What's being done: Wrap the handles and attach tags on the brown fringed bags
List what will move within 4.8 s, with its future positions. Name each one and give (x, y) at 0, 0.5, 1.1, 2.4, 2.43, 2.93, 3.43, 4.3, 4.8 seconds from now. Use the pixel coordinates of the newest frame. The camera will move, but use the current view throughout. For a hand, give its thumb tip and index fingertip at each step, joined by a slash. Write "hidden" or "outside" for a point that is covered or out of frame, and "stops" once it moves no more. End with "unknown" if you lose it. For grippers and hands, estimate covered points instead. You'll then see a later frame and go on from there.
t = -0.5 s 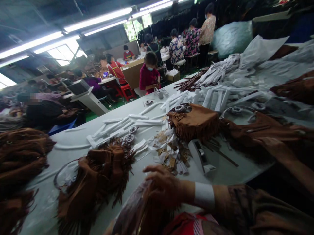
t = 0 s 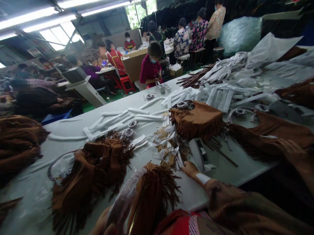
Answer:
brown fringed bag: hidden hidden (145, 234) outside outside outside outside outside outside
white wrapping strip: (180, 160) (173, 171) (145, 196) (119, 219) (118, 219) (116, 220) hidden hidden hidden
right hand: (183, 168)/(184, 170) (175, 176)/(168, 167) (146, 199)/(143, 200) outside outside outside outside outside outside

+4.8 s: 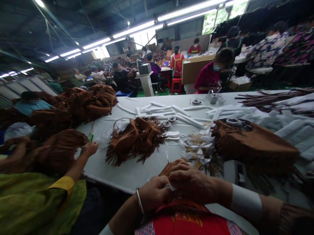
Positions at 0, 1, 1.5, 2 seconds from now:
right hand: (176, 196)/(171, 191) (256, 190)/(255, 197) unknown

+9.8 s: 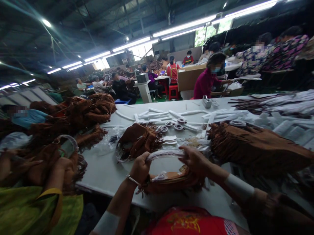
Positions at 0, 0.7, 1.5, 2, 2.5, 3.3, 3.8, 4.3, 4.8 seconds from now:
brown fringed bag: (172, 181) (176, 183) (182, 177) (185, 177) (181, 179) (170, 182) (166, 172) (161, 187) (164, 189)
left hand: (155, 159)/(153, 165) (158, 184)/(156, 170) (161, 172)/(161, 174) (169, 187)/(165, 177) (171, 187)/(169, 188) (156, 177)/(158, 170) (144, 168)/(142, 169) (140, 158)/(139, 164) (147, 159)/(147, 162)
right hand: (180, 158)/(177, 150) (173, 146)/(169, 144) (163, 177)/(165, 182) (164, 179)/(165, 186) (165, 185)/(163, 191) (157, 165)/(160, 170) (155, 162)/(154, 156) (171, 176)/(173, 173) (187, 161)/(188, 162)

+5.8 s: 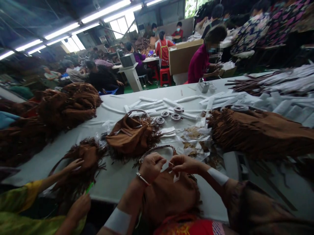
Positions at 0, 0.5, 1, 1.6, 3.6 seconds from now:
paper hang tag with string: (175, 175) (179, 166) (176, 146) (173, 161) hidden
left hand: (166, 161)/(165, 167) (171, 147)/(171, 155) (173, 142)/(174, 148) (159, 150)/(159, 154) (141, 176)/(144, 183)
right hand: (173, 171)/(171, 167) (185, 184)/(182, 186) (168, 162)/(166, 145) (178, 155)/(178, 157) (183, 154)/(183, 151)

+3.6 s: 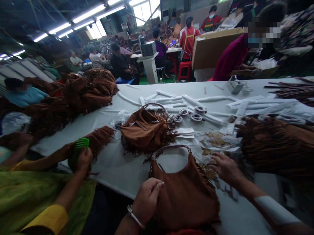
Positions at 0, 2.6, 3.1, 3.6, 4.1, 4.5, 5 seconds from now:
brown fringed bag: (184, 196) (175, 178) (176, 179) (177, 180) (178, 181) (181, 187) (181, 190)
paper hang tag with string: hidden hidden hidden hidden (158, 174) (157, 174) (152, 175)
left hand: (163, 182)/(165, 191) (146, 159)/(146, 160) unknown
right hand: (210, 164)/(209, 159) (148, 167)/(148, 166) unknown

